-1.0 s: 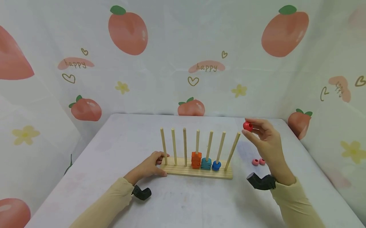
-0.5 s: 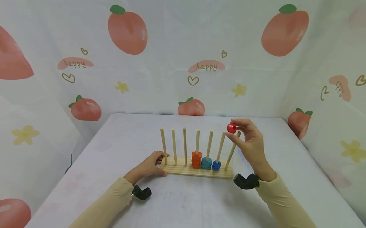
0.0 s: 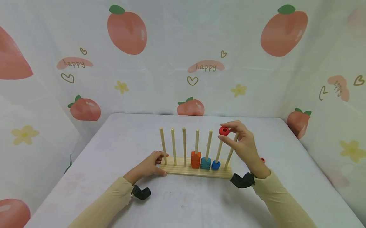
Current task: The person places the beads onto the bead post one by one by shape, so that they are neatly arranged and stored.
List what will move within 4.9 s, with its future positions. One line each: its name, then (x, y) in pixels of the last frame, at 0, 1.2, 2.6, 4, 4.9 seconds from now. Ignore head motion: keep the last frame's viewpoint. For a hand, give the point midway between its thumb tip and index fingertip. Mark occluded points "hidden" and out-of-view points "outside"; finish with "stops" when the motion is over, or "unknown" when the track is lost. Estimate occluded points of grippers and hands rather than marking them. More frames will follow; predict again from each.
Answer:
red bead: (224, 131) (220, 148) (217, 162) stops
right hand: (220, 132) (216, 150) (214, 162) (258, 158) (258, 159)

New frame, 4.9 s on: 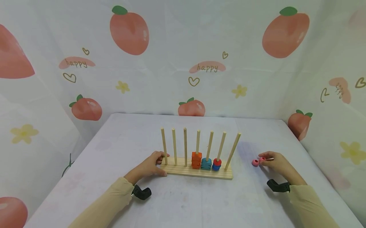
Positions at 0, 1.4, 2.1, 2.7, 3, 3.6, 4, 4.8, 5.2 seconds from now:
pink bead: (262, 160) (242, 130) (238, 135) (229, 158) (226, 167) stops
right hand: (259, 160) (240, 130) (236, 137) (226, 159) (223, 168) (222, 170) (222, 169) (252, 153) (254, 161)

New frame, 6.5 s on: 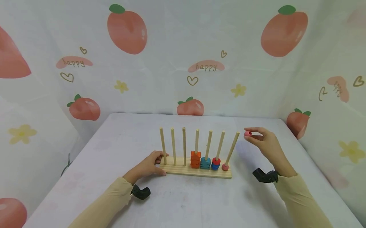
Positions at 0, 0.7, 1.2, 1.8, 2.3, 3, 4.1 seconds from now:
pink bead: (248, 134) (244, 124) (240, 131) (238, 132) (235, 138) (226, 163) (225, 164)
right hand: (245, 133) (241, 125) (238, 132) (237, 133) (234, 141) (225, 165) (227, 159)

